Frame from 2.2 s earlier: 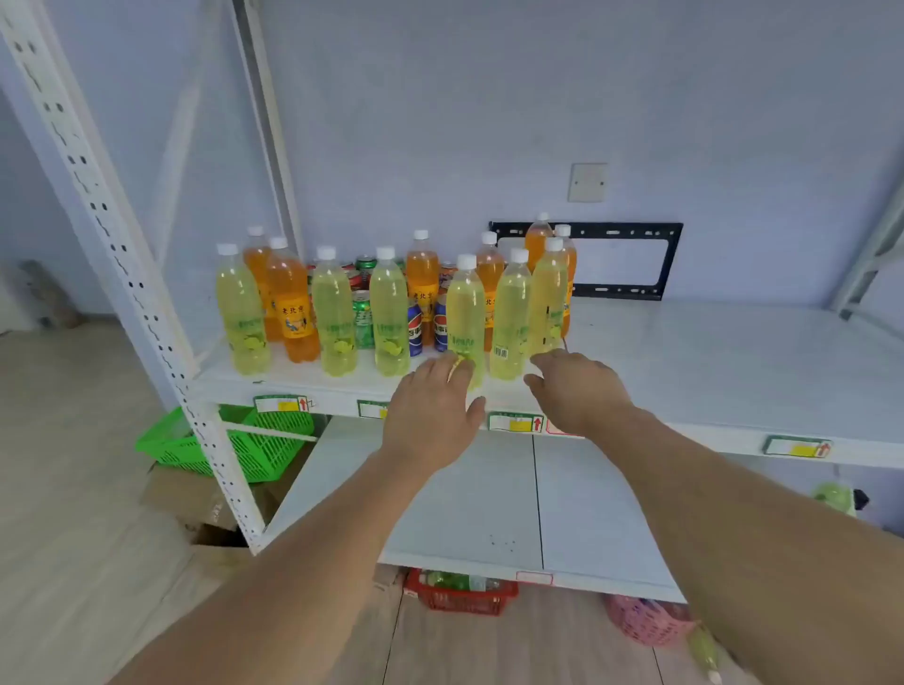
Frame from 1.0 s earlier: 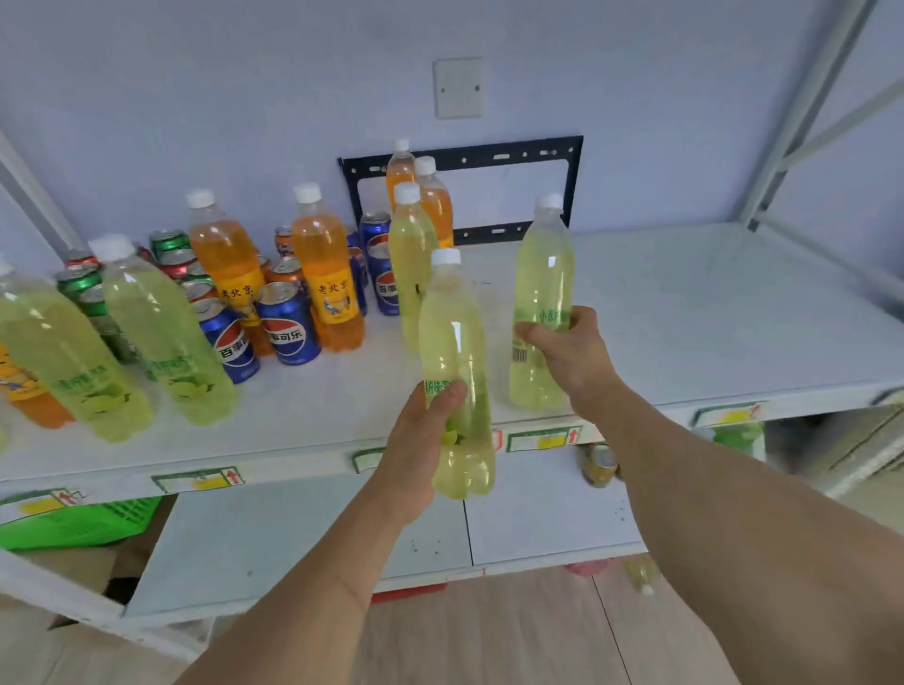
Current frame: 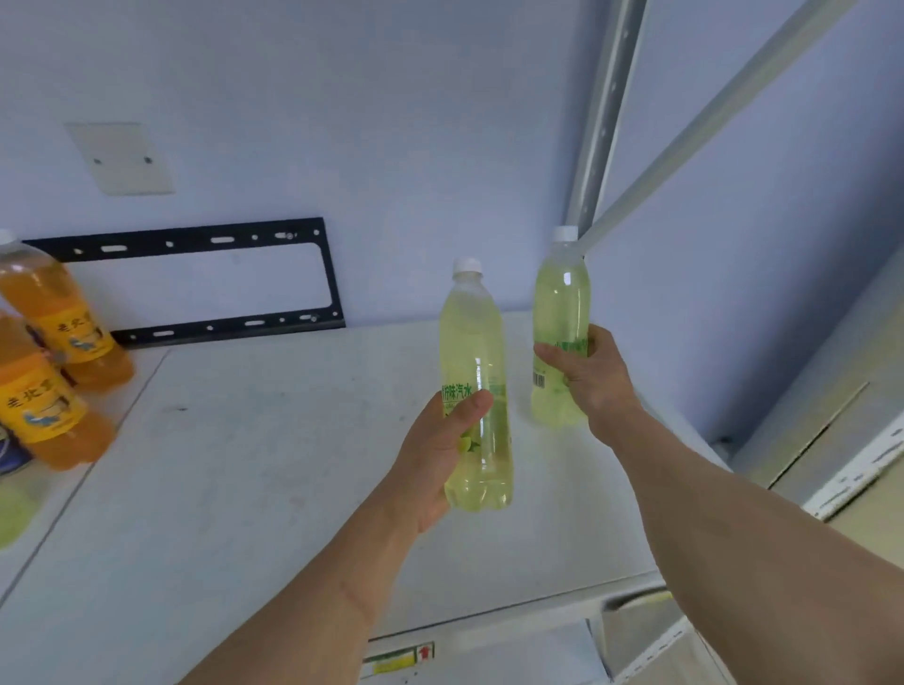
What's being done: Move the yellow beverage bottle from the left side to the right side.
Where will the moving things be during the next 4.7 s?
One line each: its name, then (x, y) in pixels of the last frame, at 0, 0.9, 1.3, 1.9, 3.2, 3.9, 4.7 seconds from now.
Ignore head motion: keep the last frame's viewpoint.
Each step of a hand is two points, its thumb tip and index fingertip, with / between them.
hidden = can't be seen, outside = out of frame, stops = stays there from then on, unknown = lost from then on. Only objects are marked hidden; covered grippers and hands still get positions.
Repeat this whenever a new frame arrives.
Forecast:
yellow lime soda bottle: (475, 388) (526, 327) (519, 315) (517, 304) stops
yellow lime soda bottle: (561, 329) (579, 304) stops
yellow lime soda bottle: (8, 511) (8, 511) (8, 511) (8, 511) outside outside outside
left hand: (494, 397)/(498, 392) (547, 360)/(522, 341) (545, 349)/(512, 329) (422, 472)/(400, 470) outside outside outside
right hand: (534, 346)/(560, 330) (587, 399)/(593, 392) (583, 405)/(586, 412) (497, 465)/(489, 458) outside outside outside

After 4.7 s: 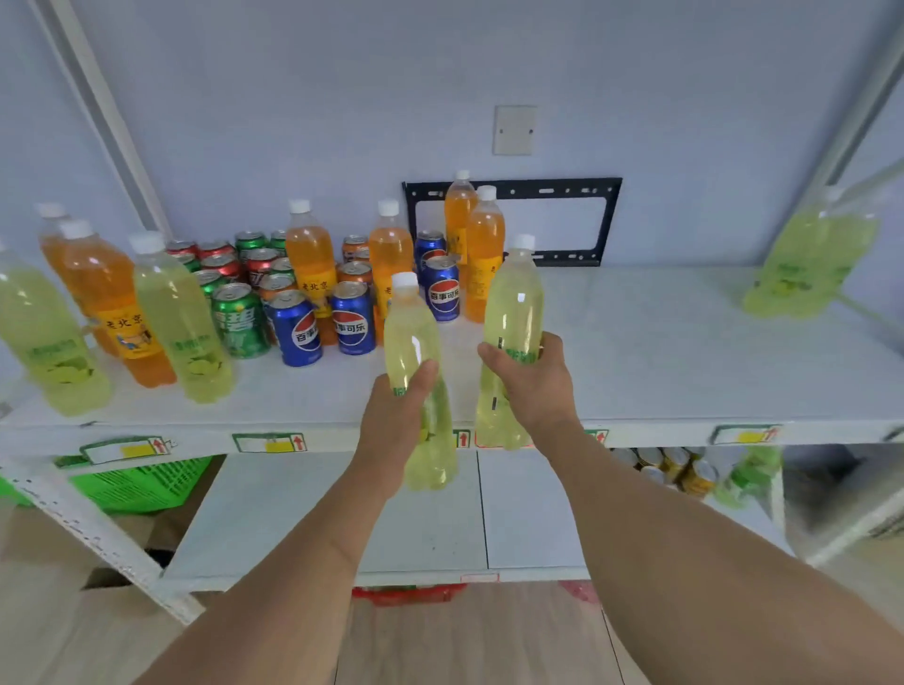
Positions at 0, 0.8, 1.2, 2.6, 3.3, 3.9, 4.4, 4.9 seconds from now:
yellow lime soda bottle: (510, 346) outside outside (896, 269) stops
yellow lime soda bottle: (420, 384) (896, 392) outside (848, 273) stops
left hand: (427, 358)/(420, 374) (900, 346)/(823, 374) outside/(862, 322) (869, 289)/(809, 276) (804, 363)/(774, 363) (604, 458)/(580, 463) (311, 448)/(292, 460) (133, 358)/(48, 341)
right hand: (484, 343)/(519, 340) (901, 356)/outside outside (876, 359)/(867, 365) (862, 371)/(843, 364) (652, 434)/(628, 422) (380, 405)/(370, 394) (141, 345)/(206, 294)

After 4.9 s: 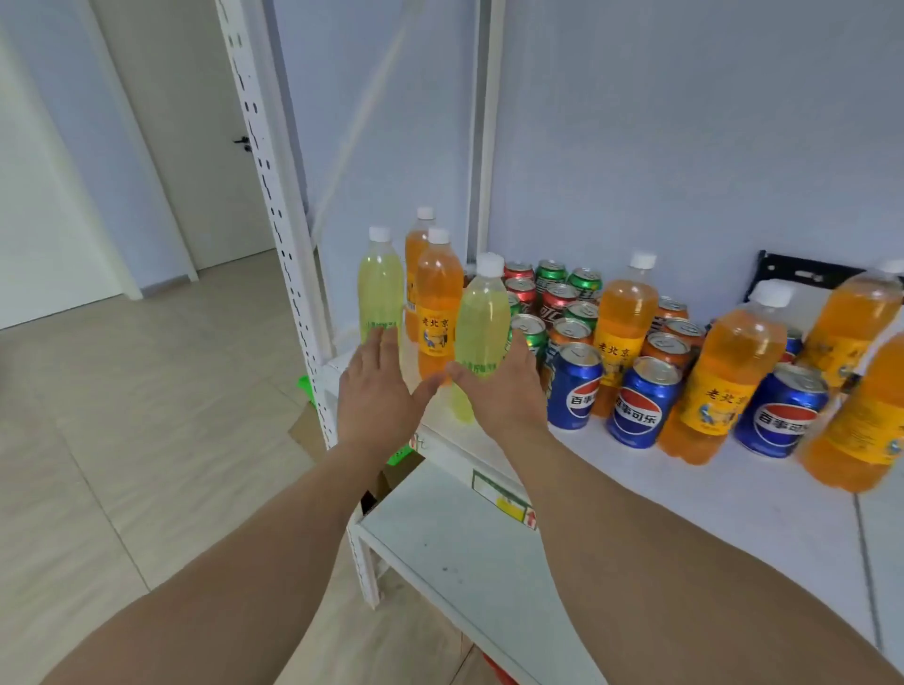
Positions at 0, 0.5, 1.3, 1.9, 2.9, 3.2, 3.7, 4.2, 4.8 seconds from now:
yellow lime soda bottle: (482, 336) (485, 349) outside hidden hidden hidden hidden hidden hidden
yellow lime soda bottle: (381, 297) (386, 308) outside hidden hidden hidden hidden hidden hidden
left hand: (437, 368)/(388, 327) (407, 327)/(388, 310) outside unknown
right hand: (448, 360)/(514, 326) (447, 357)/(502, 358) outside unknown

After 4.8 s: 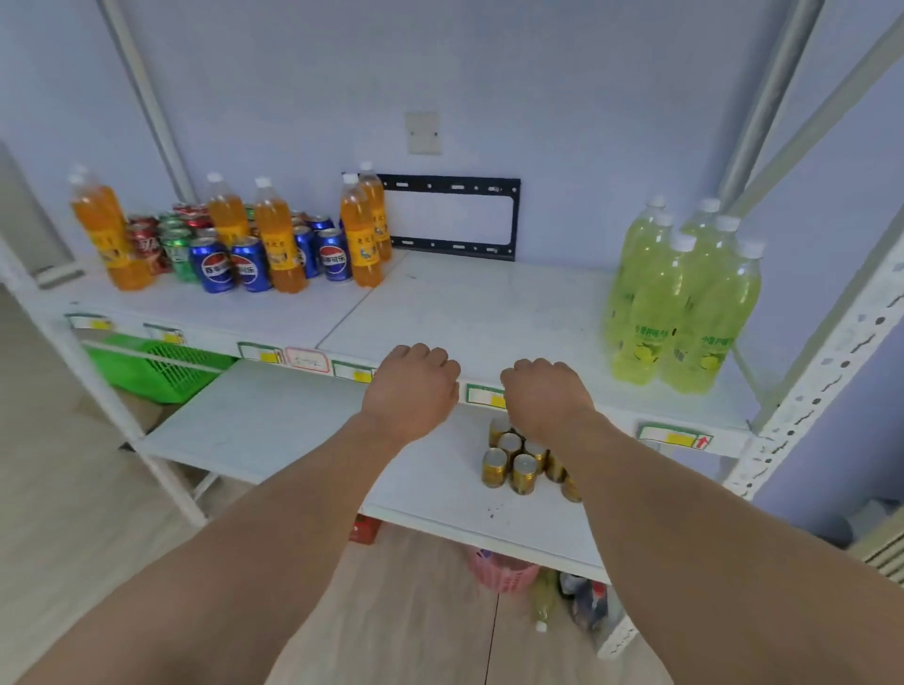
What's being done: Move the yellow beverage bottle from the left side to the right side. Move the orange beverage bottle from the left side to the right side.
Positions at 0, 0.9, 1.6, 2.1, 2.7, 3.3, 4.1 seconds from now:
orange soda bottle: (277, 237) (277, 237) (287, 235) (322, 256) (452, 264) (488, 251) (509, 240)
orange soda bottle: (360, 233) (360, 233) (365, 233) (393, 250) (516, 255) (552, 246) (545, 253)
left hand: (443, 390)/(433, 389) (296, 263)/(267, 236) (299, 228)/(279, 217) (325, 228)/(333, 232) (459, 230)/(466, 250) (501, 231)/(494, 237) (526, 239)/(517, 226)
right hand: (525, 389)/(512, 379) (332, 281)/(348, 271) (350, 241)/(376, 242) (378, 254)/(407, 262) (497, 254)/(524, 264) (534, 252)/(560, 249) (540, 309)/(546, 313)

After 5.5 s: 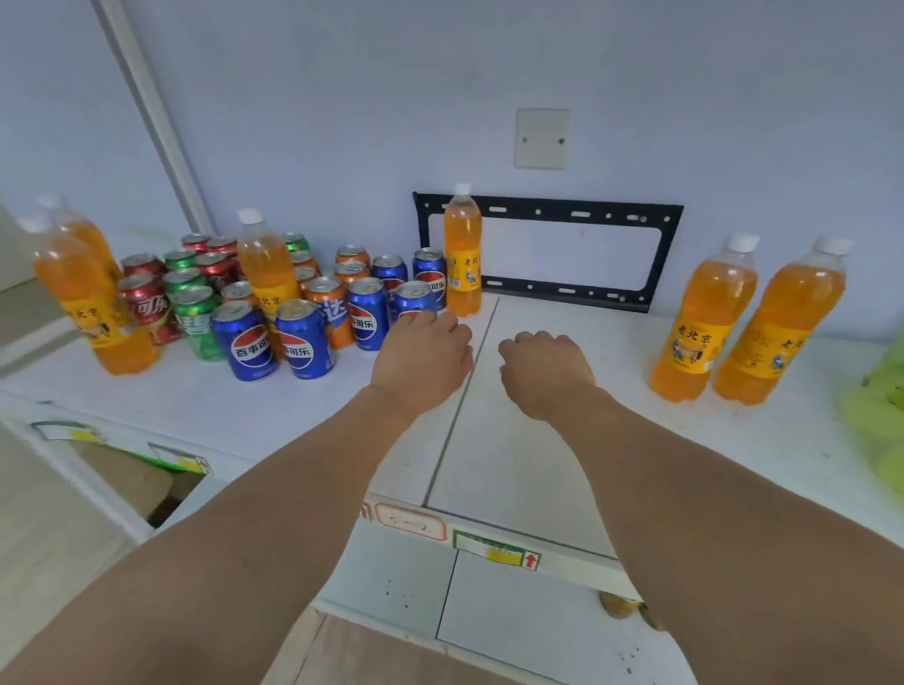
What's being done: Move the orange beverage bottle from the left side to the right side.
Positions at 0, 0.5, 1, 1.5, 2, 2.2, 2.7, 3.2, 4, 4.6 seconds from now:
orange soda bottle: (462, 251) (462, 251) (463, 250) (465, 259) (389, 304) (375, 322) (375, 335) (450, 348) (825, 425) (848, 391)
orange soda bottle: (267, 275) (267, 275) (267, 275) (267, 275) (267, 275) (266, 274) (265, 248) (378, 272) (688, 421) (717, 382)
left hand: (469, 337)/(455, 335) (443, 277)/(433, 274) (436, 252)/(426, 249) (423, 250)/(419, 238) (287, 250)/(215, 220) (291, 273)/(232, 247) (286, 239)/(266, 222) (388, 222)/(382, 220) (752, 357)/(713, 369) (775, 361)/(696, 330)
right hand: (511, 360)/(509, 354) (466, 290)/(474, 280) (445, 258)/(473, 258) (444, 262)/(486, 261) (365, 303)/(422, 308) (353, 319)/(413, 324) (355, 332)/(416, 334) (431, 332)/(484, 343) (766, 413)/(811, 410) (784, 398)/(833, 380)

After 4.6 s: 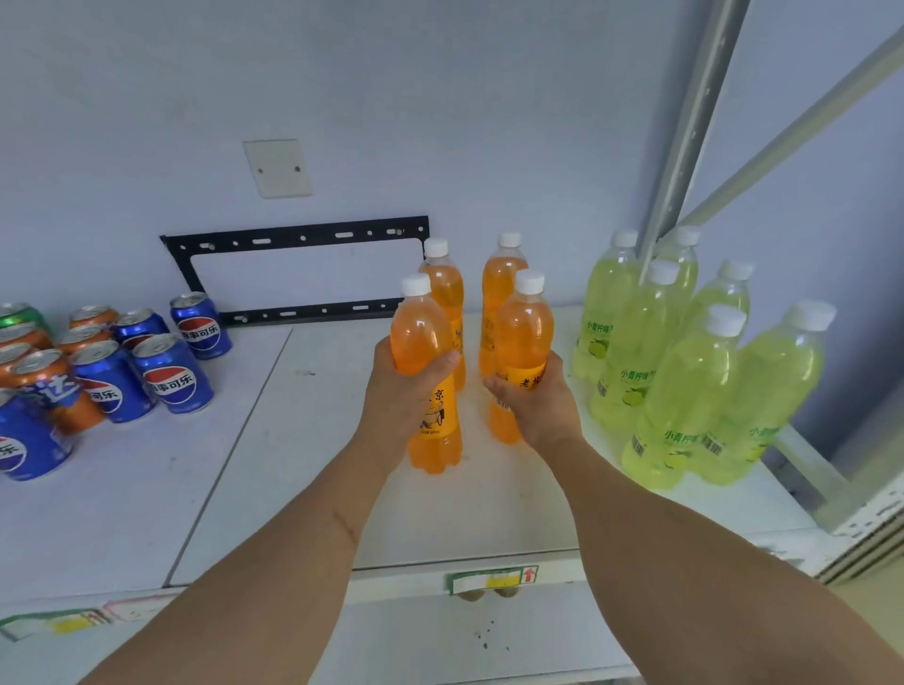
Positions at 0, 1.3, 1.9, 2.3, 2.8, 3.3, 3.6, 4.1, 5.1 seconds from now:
orange soda bottle: outside outside outside outside outside outside outside outside (560, 544)
orange soda bottle: outside outside outside outside outside outside outside outside (457, 427)
left hand: (456, 348)/(410, 331) (251, 526)/(234, 532) outside outside outside outside outside outside (483, 439)/(462, 411)
right hand: (485, 375)/(527, 349) (340, 524)/(336, 506) outside outside outside outside outside outside (527, 541)/(570, 519)

